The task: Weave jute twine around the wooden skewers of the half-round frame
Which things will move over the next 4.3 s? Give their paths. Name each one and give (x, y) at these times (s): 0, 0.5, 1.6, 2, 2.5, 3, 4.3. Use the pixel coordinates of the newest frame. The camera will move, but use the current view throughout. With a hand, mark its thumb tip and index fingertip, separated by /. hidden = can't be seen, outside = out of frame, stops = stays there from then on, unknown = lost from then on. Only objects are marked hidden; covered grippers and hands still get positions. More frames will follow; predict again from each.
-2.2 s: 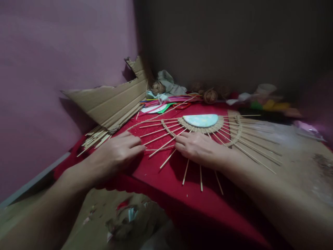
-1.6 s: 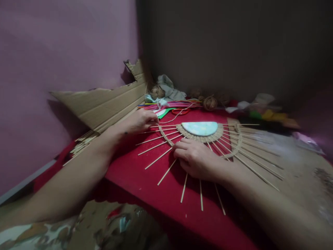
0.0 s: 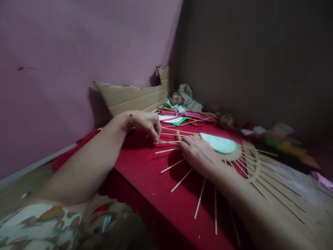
half-round skewer frame with pale blue centre: (217, 153) (223, 152) (211, 150) (212, 148) (209, 153) (213, 152) (213, 154)
strand of jute twine: (169, 127) (168, 125) (169, 128) (167, 132) (165, 130) (160, 129) (180, 116)
left hand: (158, 142)/(156, 143) (156, 141)/(154, 142) (167, 127)/(164, 129) (166, 130)/(163, 132) (164, 129)/(163, 129) (154, 128)/(150, 129) (175, 112)/(174, 112)
right hand: (184, 147)/(181, 149) (187, 144)/(187, 146) (180, 152)/(178, 156) (177, 149)/(176, 153) (168, 138)/(167, 139) (172, 135)/(171, 137) (178, 131)/(178, 132)

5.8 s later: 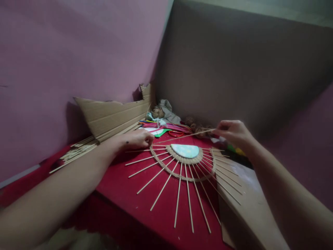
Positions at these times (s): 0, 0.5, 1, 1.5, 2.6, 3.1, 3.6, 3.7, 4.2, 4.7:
strand of jute twine: (186, 135) (201, 126) (214, 118) (203, 141) (172, 152) (160, 162) (152, 150) (152, 150) (162, 163) (165, 166)
left hand: (147, 145)/(147, 147) (147, 144)/(146, 146) (150, 145)/(147, 147) (148, 145)/(146, 147) (149, 148)/(151, 150) (150, 151)/(153, 151) (150, 151)/(153, 150) (151, 151)/(153, 150) (153, 151)/(152, 151) (158, 153)/(153, 152)
right hand: (211, 130)/(216, 132) (246, 110)/(244, 111) (273, 94)/(274, 94) (231, 135)/(227, 132) (146, 154)/(141, 153) (126, 164)/(125, 167) (129, 172)/(133, 175) (134, 167)/(136, 174) (168, 164)/(165, 165) (173, 168)/(170, 173)

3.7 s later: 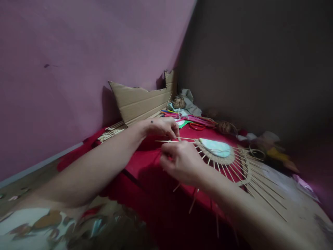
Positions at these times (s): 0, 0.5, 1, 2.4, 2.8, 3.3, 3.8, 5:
strand of jute twine: (179, 140) (186, 154) (190, 158) (181, 159) (180, 164) (178, 162) (178, 160) (197, 167)
left hand: (174, 140)/(176, 140) (176, 141)/(175, 141) (182, 144)/(176, 142) (177, 155)/(187, 142) (183, 153)/(186, 149) (179, 157)/(181, 157) stops
right hand: (162, 154)/(162, 162) (194, 156)/(189, 157) (199, 161)/(194, 166) (190, 170)/(185, 173) (189, 173)/(186, 179) (179, 168)/(174, 171) (161, 173)/(160, 177) (208, 172)/(206, 173)

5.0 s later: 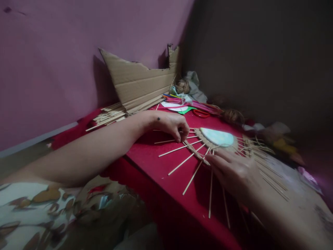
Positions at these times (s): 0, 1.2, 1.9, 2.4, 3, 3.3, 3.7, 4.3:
half-round skewer frame with pale blue centre: (216, 146) (225, 141) stops
strand of jute twine: (198, 153) (217, 151) (231, 176) (232, 177) (234, 178) (236, 178) (231, 178) (231, 177)
left hand: (179, 142)/(182, 143) (209, 151)/(221, 153) (228, 159)/(248, 152) (225, 156)/(242, 146) (224, 167)/(247, 146) (225, 162)/(244, 142) (217, 160)/(242, 143) (224, 162)/(246, 145)
right hand: (210, 159)/(207, 160) (218, 151)/(212, 154) (241, 150)/(235, 157) (242, 146)/(235, 153) (245, 144)/(242, 150) (248, 143)/(243, 148) (244, 145)/(238, 148) (245, 146)/(243, 150)

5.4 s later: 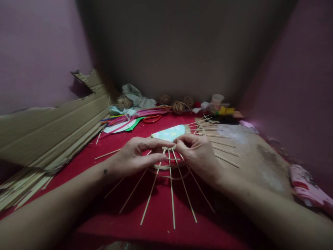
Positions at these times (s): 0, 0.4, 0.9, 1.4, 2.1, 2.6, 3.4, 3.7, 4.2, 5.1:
half-round skewer frame with pale blue centre: (170, 141) (170, 141) (170, 141) (170, 141) (169, 147) (168, 149) (167, 150) (166, 150) (165, 150) (172, 143)
strand of jute twine: (177, 178) (170, 144) (163, 149) (166, 151) (158, 177) (150, 185) (147, 201) (154, 204) (169, 169) (186, 163)
left hand: (166, 157)/(175, 144) (167, 153)/(174, 142) (163, 143)/(159, 151) unknown
right hand: (177, 142)/(174, 150) (166, 149)/(165, 160) (163, 152)/(161, 157) (161, 175)/(162, 173) (163, 179)/(162, 184) (146, 217)/(147, 215) outside outside (187, 170)/(184, 173) (193, 166)/(190, 172)

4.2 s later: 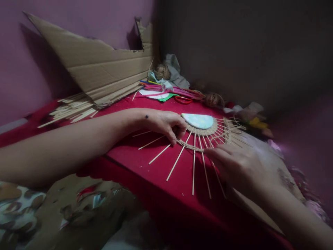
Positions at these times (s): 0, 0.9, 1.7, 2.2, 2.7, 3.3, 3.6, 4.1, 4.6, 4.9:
half-round skewer frame with pale blue centre: (197, 131) (206, 127) (208, 130) (207, 131) (205, 131) (205, 130) (207, 129) (208, 129) (208, 124) (214, 125)
strand of jute twine: (194, 148) (207, 150) (210, 169) (211, 175) (210, 178) (223, 148) (223, 142) (237, 135) (237, 132) (233, 135)
left hand: (176, 144)/(179, 140) (197, 151)/(200, 153) (208, 153)/(202, 158) (216, 153)/(206, 155) (209, 155)/(206, 155) (206, 153)/(204, 157) (208, 152)/(207, 154) (208, 152)/(214, 153) (197, 142)/(196, 146) (198, 141)/(194, 145)
right hand: (214, 155)/(207, 157) (214, 156)/(208, 159) (223, 193)/(214, 198) (227, 216)/(230, 223) (233, 230)/(240, 239) (239, 152)/(240, 161) (238, 137)/(233, 140) (259, 136)/(251, 135) (255, 135)/(250, 133) (252, 144)/(247, 143)

